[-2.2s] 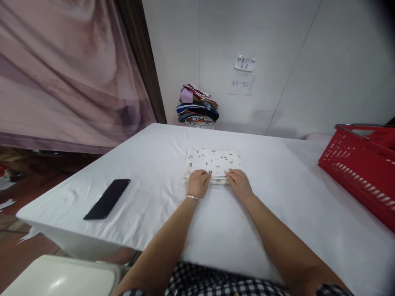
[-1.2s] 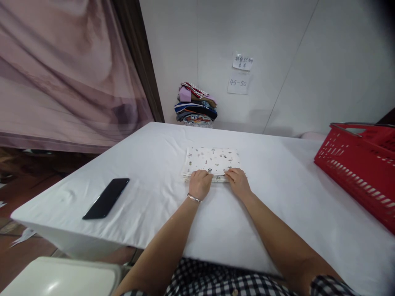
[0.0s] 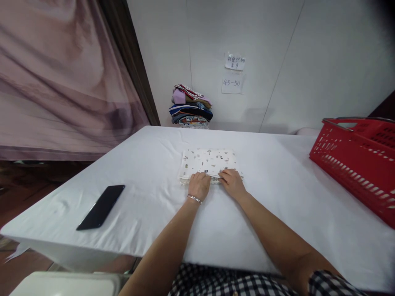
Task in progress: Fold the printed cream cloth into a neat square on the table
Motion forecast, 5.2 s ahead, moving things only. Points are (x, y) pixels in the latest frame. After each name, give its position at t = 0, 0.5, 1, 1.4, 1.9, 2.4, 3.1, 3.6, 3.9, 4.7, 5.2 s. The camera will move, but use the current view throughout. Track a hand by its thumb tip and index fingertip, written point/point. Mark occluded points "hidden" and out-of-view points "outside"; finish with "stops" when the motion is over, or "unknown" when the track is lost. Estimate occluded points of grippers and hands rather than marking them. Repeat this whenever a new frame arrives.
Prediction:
left hand: (210, 179)/(210, 182) (210, 179)/(209, 180) (196, 179)/(200, 175) (195, 179)/(199, 175) (212, 179)/(212, 182) (212, 180)/(212, 182) (198, 180)/(202, 174) (184, 182)/(187, 177) (184, 180)/(187, 176) stops
right hand: (220, 178)/(217, 176) (220, 178)/(217, 176) (221, 177)/(217, 177) (221, 177)/(218, 176) (220, 175)/(218, 175) (220, 180)/(217, 175) (222, 178)/(219, 177) (221, 179)/(218, 178) (228, 179)/(224, 177) (245, 174)/(242, 178) (238, 173)/(243, 178)

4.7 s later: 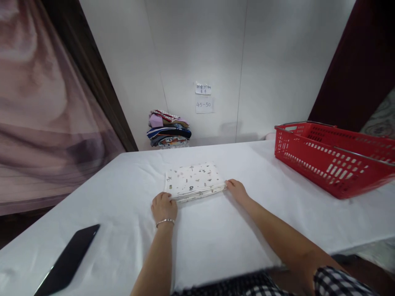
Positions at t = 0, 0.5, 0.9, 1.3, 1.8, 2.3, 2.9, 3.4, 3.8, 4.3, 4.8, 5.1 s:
printed cream cloth: (193, 182) (193, 183) (193, 183) (193, 183) (194, 182) (200, 185) (202, 185) (200, 187) (200, 200) (195, 198) stops
left hand: (170, 201)/(170, 196) (169, 201)/(170, 198) (171, 202)/(172, 199) (169, 197)/(171, 199) (171, 200)/(172, 201) (173, 199)/(169, 197) (180, 196)/(173, 195) (174, 197)/(166, 194) (166, 210)/(158, 208) (160, 223)/(162, 218) stops
right hand: (227, 183)/(226, 187) (221, 183)/(227, 187) (221, 186)/(227, 188) (220, 186)/(224, 188) (222, 182)/(223, 183) (226, 184)/(228, 183) (224, 185)/(226, 185) (224, 188)/(227, 183) (226, 201)/(228, 188) (201, 225)/(195, 212) (163, 217)/(163, 218) (164, 216)/(163, 217)

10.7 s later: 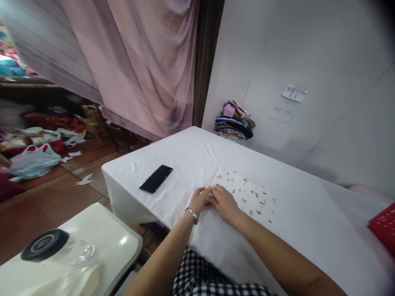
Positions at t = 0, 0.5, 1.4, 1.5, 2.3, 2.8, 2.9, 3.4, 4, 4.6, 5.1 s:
printed cream cloth: (244, 197) (240, 196) (240, 196) (241, 197) (257, 198) (261, 197) (260, 198) (260, 197) stops
left hand: (210, 189)/(207, 189) (209, 192)/(206, 191) (208, 193)/(206, 190) (208, 193)/(206, 191) (228, 200)/(222, 195) stops
right hand: (213, 198)/(211, 199) (251, 224)/(245, 213) (270, 194)/(273, 193) (269, 194)/(270, 193) (280, 201)/(283, 192) (258, 219)/(253, 208) (256, 216)/(250, 208) (249, 212)/(245, 211) (261, 219)/(255, 214) (295, 235)/(291, 231) (295, 240)/(291, 233)

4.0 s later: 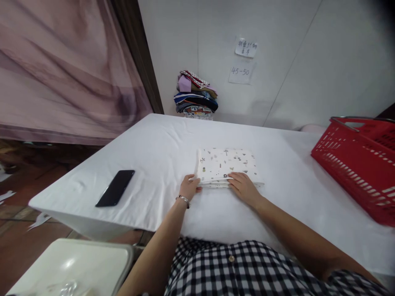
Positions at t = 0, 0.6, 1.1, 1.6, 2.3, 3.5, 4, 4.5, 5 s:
left hand: (200, 178)/(195, 176) (200, 178)/(195, 175) (200, 178)/(195, 175) (201, 178)/(197, 175) (198, 181)/(195, 177) (202, 152)/(198, 156) (202, 150)/(197, 151) (199, 149)/(198, 152) (201, 152)/(199, 158)
right hand: (231, 184)/(227, 182) (260, 185)/(258, 183) (261, 189)/(258, 185) (263, 176)/(262, 177) (252, 171)/(250, 163) unknown

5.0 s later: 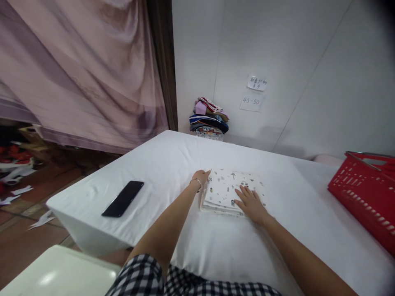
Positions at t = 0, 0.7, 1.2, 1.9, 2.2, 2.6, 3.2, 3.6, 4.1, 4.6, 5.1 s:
left hand: (210, 172)/(207, 178) (213, 186)/(207, 185) (209, 186)/(206, 186) (225, 193)/(219, 184) (224, 194)/(218, 183) (218, 189)/(213, 180) (210, 186)/(203, 182) (212, 189)/(203, 185) (213, 193)/(202, 188) stops
right hand: (236, 201)/(236, 190) (232, 197)/(233, 187) (220, 210)/(219, 194) (230, 199)/(226, 190) (246, 186)/(249, 178) (257, 185)/(259, 180) (265, 196)/(259, 199) (266, 200)/(261, 201) (266, 204)/(263, 201) (276, 205)/(267, 206) (270, 211)/(271, 204)

